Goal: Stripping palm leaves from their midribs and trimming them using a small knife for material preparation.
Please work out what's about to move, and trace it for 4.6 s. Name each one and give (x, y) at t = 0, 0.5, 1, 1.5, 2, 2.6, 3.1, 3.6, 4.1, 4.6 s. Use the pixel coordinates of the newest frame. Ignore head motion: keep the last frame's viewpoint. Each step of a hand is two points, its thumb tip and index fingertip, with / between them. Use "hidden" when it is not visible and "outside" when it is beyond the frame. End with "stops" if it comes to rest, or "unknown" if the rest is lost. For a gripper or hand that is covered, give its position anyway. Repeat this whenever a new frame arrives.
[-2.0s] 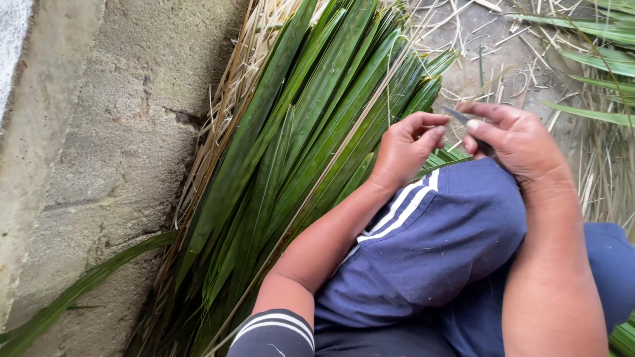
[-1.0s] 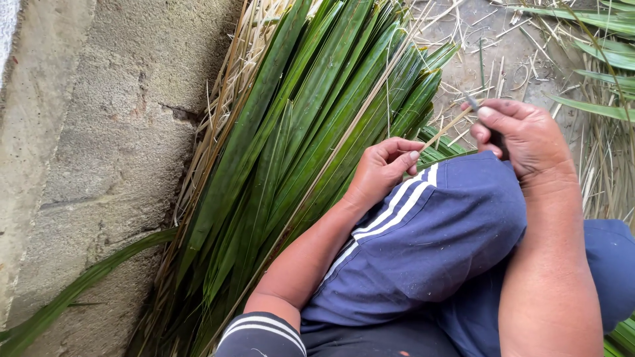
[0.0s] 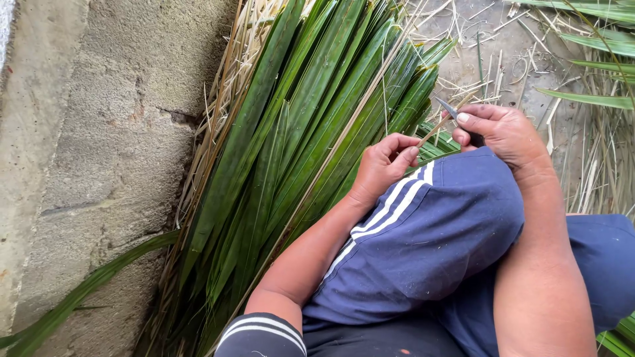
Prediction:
small knife: (456, 115) (456, 114) (466, 107) (449, 115) (448, 119) (449, 118) (460, 110) (451, 110) (438, 119) (440, 119)
long thin palm midrib strip: (423, 142) (414, 147) (394, 141) (445, 122) (445, 124) (438, 130) (418, 147) (412, 125) (438, 117) (425, 135)
left hand: (415, 154)/(419, 146) (405, 162)/(411, 153) (383, 156)/(390, 150) (436, 124)/(440, 117) (436, 125)/(440, 120) (426, 141)/(430, 132) (406, 160)/(412, 153) (403, 133)/(412, 128) (425, 121)/(428, 123) (415, 139)/(424, 138)
right hand: (464, 119)/(457, 113) (466, 117)/(461, 109) (475, 110)/(469, 98) (459, 121)/(446, 109) (455, 123)/(441, 111) (456, 122)/(448, 121) (465, 113)/(455, 107) (458, 117)/(448, 99) (445, 124)/(432, 110) (448, 122)/(435, 115)

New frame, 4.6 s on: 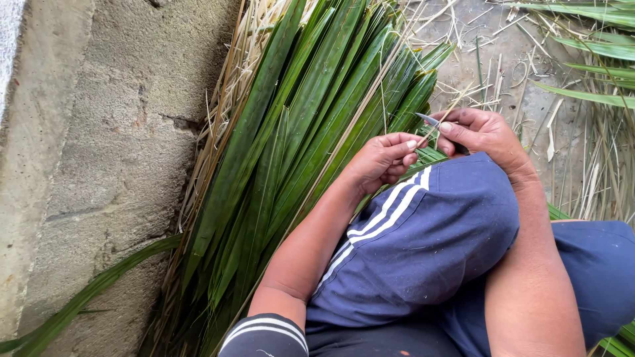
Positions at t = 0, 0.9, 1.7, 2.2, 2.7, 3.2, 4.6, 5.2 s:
small knife: (438, 124) (442, 117) (439, 124) (441, 125) (457, 118) (434, 129) (476, 104) (468, 119)
long thin palm midrib strip: (423, 140) (410, 134) (415, 143) (410, 151) (384, 156) (410, 142) (408, 148) (451, 111)
left hand: (413, 144)/(422, 143) (400, 140)/(408, 134) (404, 159)/(410, 146) (396, 169)/(401, 156) (374, 171)/(379, 162) (398, 156)/(406, 147) (394, 166)/(400, 155) (440, 127)/(448, 112)
right hand: (445, 127)/(433, 120) (448, 123)/(449, 95) (445, 127)/(439, 126) (447, 125)/(438, 122) (462, 120)/(454, 110) (444, 131)/(434, 121) (477, 105)/(468, 97) (477, 119)/(474, 116)

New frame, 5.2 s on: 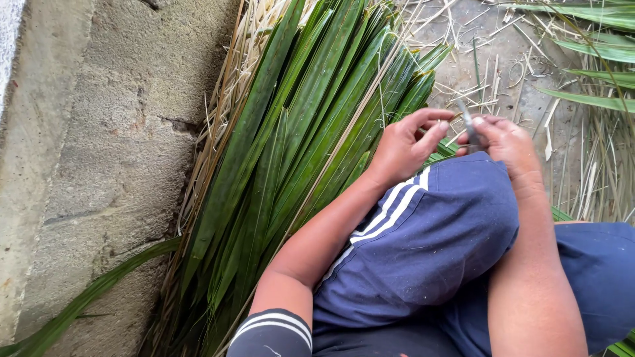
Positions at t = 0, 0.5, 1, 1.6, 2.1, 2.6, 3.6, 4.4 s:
small knife: (469, 124) (510, 113) (466, 130) (463, 134) (463, 136) (451, 142) (483, 117) (497, 106)
long thin palm midrib strip: (452, 116) (462, 112) (470, 122) (467, 126) (465, 128) (457, 137) (465, 115) (471, 119)
left hand: (442, 132)/(450, 117) (453, 124)/(462, 113) (455, 133)/(465, 122) (453, 139)/(462, 129) (452, 139)/(460, 131) (445, 144)/(451, 139) (454, 121)/(462, 116) (458, 128)/(465, 120)
right hand: (478, 124)/(475, 121) (503, 123)/(495, 100) (473, 149)/(468, 109) (473, 152)/(465, 115) (471, 154)/(465, 118) (467, 158)/(458, 128) (486, 138)/(486, 102) (497, 125)/(498, 98)

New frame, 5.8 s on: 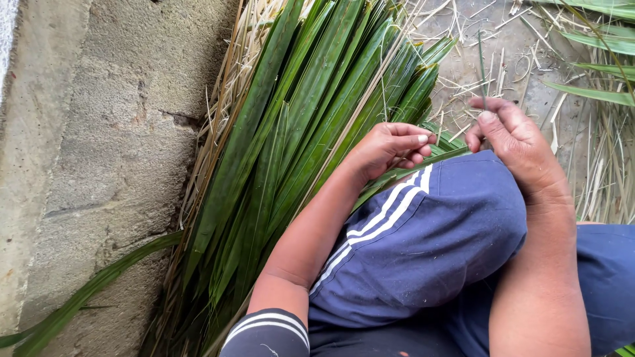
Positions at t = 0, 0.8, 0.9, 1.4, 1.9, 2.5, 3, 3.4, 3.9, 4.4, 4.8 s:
small knife: (486, 109) (465, 96) (466, 98) (467, 106) (463, 107) (455, 112) (451, 110) (449, 112) (446, 112) stops
long thin palm midrib strip: (437, 138) (451, 112) (452, 117) (452, 120) (451, 118) (447, 121) (445, 121) (443, 122) stops
left hand: (425, 136)/(433, 137) (443, 128)/(448, 111) (444, 129)/(451, 114) (442, 134)/(450, 119) (439, 134)/(446, 119) (432, 136)/(443, 124) (431, 134)/(443, 123) stops
right hand: (485, 117)/(470, 104) (473, 109)/(472, 133) (476, 109)/(477, 132) (464, 125)/(479, 126) (458, 126)/(471, 127) (454, 129)/(465, 133) (452, 128)/(465, 131) (449, 128)/(466, 131) (446, 126)/(462, 125) (446, 126)/(467, 131) (445, 124)/(469, 129)

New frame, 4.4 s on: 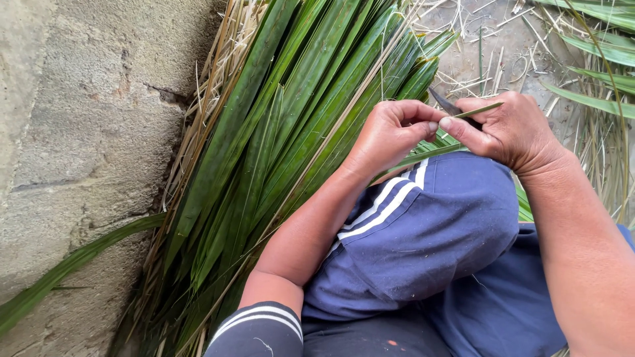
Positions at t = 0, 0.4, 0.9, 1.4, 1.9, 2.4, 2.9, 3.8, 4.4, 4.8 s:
small knife: (449, 108) (451, 107) (451, 109) (467, 110) (557, 199) (507, 218) hidden hidden hidden hidden
long thin palm midrib strip: (444, 119) (445, 118) (445, 120) (439, 112) (411, 114) (416, 112) (474, 110) (518, 86) (526, 104) (536, 127)
left hand: (432, 130)/(443, 122) (434, 129)/(445, 122) (431, 130)/(444, 124) (426, 126)/(439, 108) (408, 118)/(418, 98) (414, 115)/(423, 95) (460, 125)/(478, 94) (488, 106)/(505, 86) (505, 95)/(526, 100) (548, 82)/(523, 116)
right hand: (451, 124)/(472, 131) (451, 123)/(474, 130) (450, 123)/(473, 131) (446, 131)/(480, 119) (551, 221)/(566, 203) (508, 271)/(514, 260) (558, 102)/(537, 88) (542, 94)/(564, 90) (540, 132)/(569, 129) (557, 153)/(583, 150)

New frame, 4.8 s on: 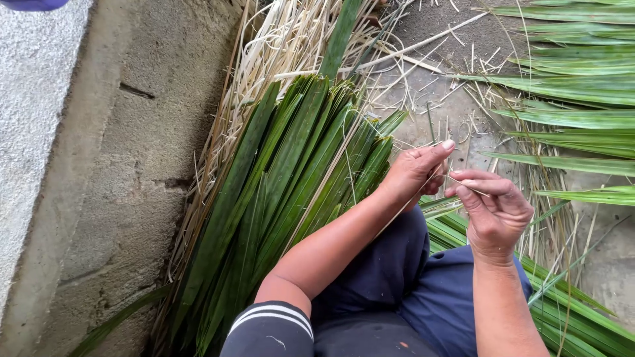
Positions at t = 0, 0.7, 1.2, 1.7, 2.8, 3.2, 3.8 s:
long thin palm midrib strip: (443, 176) (453, 192) (439, 173) (435, 176) (441, 198) (451, 195) (477, 182)
left hand: (445, 145)/(434, 168) (434, 136)/(424, 165) (424, 133)/(424, 160) (424, 131)/(422, 159) (435, 127)/(433, 162) (442, 130)/(448, 160) (471, 182)/(464, 187)
right hand: (459, 192)/(472, 189) (484, 201)/(492, 197) (457, 176)/(459, 167) (461, 184)/(463, 172) (438, 184)/(438, 178) (477, 188)/(481, 175) (497, 171)/(507, 171)

